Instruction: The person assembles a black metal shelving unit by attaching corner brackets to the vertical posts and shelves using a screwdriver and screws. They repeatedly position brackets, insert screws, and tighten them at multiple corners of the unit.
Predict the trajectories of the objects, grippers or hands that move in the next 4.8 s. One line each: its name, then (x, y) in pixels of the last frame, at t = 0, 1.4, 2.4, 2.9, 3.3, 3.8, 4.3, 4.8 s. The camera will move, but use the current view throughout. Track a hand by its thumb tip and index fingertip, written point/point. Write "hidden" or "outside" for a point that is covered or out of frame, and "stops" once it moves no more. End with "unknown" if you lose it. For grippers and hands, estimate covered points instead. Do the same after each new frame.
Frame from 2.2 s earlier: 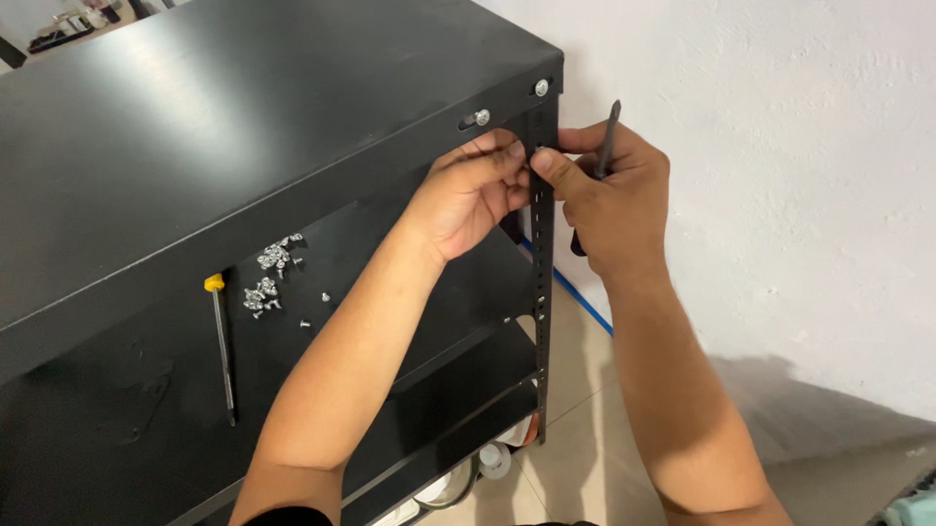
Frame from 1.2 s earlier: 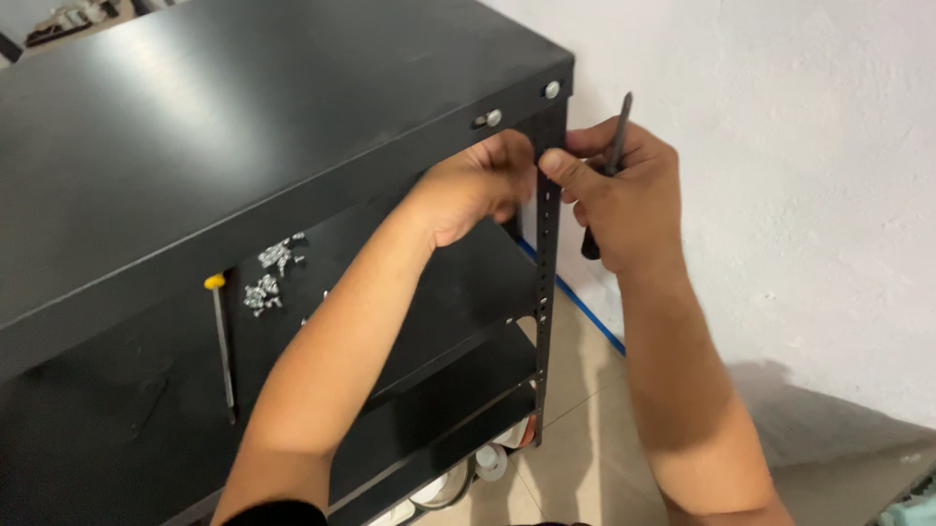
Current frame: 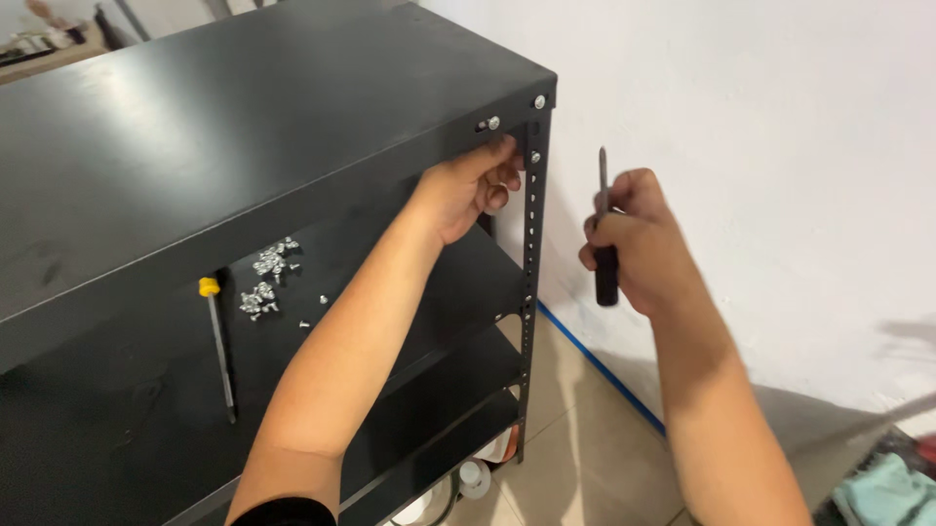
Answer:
black-handled screwdriver: (605, 229) (586, 206) (572, 167) (581, 176) (605, 167) (607, 155) (629, 143) (636, 136)
silver screw: (535, 156) (525, 160) (533, 123) (535, 126) (539, 121) (576, 121) (628, 121) (628, 121)
silver screw: (493, 123) (493, 123) (493, 123) (493, 123) (493, 123) (529, 105) (540, 102) (558, 105)
left hand: (508, 142)/(515, 155) (513, 154)/(514, 166) (501, 131)/(497, 136) (499, 136)/(497, 137) (504, 129)/(504, 137) (493, 98)/(505, 101) (502, 101)/(508, 100) (509, 85)/(522, 82)
right hand: (595, 220)/(613, 188) (587, 234)/(563, 214) (573, 195)/(579, 175) (583, 189)/(579, 169) (599, 139)/(575, 152) (613, 166)/(609, 140) (639, 160)/(617, 140) (641, 141)/(648, 140)

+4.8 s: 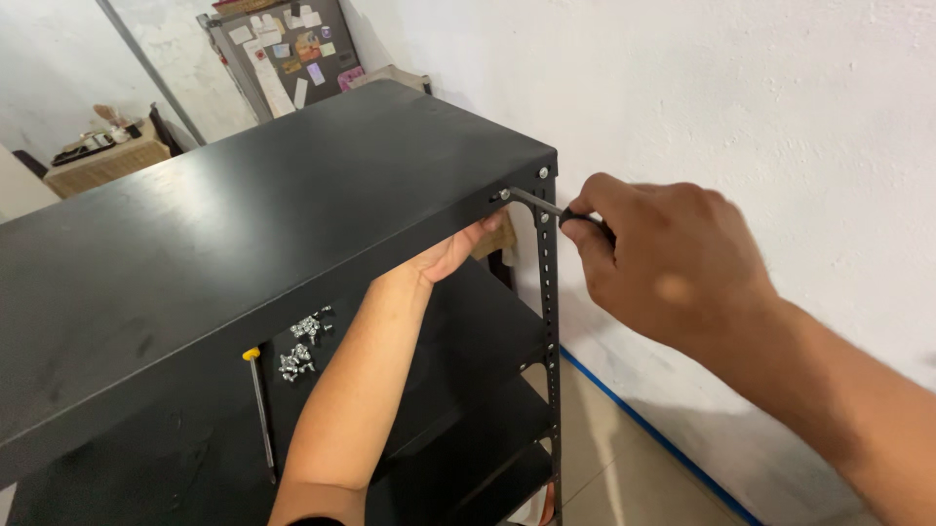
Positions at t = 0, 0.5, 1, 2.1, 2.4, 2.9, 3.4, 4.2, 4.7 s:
left hand: (469, 173)/(482, 169) (472, 170)/(488, 175) (482, 176)/(500, 184) (489, 177)/(498, 181) (498, 182)/(505, 193) (492, 176)/(504, 182) (502, 186)/(513, 186) (504, 189)/(513, 180) (494, 192)/(502, 178)
right hand: (579, 228)/(591, 225) (584, 242)/(581, 235) (596, 248)/(588, 259) (591, 248)/(555, 225) (575, 249)/(571, 237) (584, 245)/(587, 238) (574, 256)/(587, 237) (598, 231)/(612, 224) (584, 237)/(588, 231)

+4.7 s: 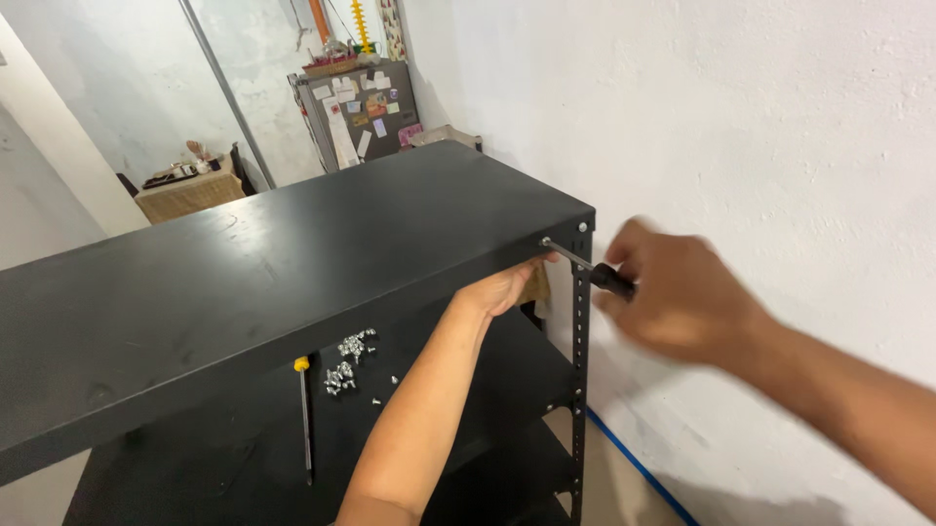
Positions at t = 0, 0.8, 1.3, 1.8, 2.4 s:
black-handled screwdriver: (604, 276) (606, 278) (636, 291) (501, 381) (456, 438)
silver screw: (546, 241) (534, 231) (568, 235) (556, 213) hidden
left hand: (537, 238)/(545, 226) (527, 236)/(531, 220) (553, 233)/(563, 228) (464, 431)/(456, 397) outside
right hand: (622, 287)/(627, 283) (596, 260)/(608, 283) (606, 264)/(607, 284) (509, 396)/(503, 363) (473, 478)/(490, 443)

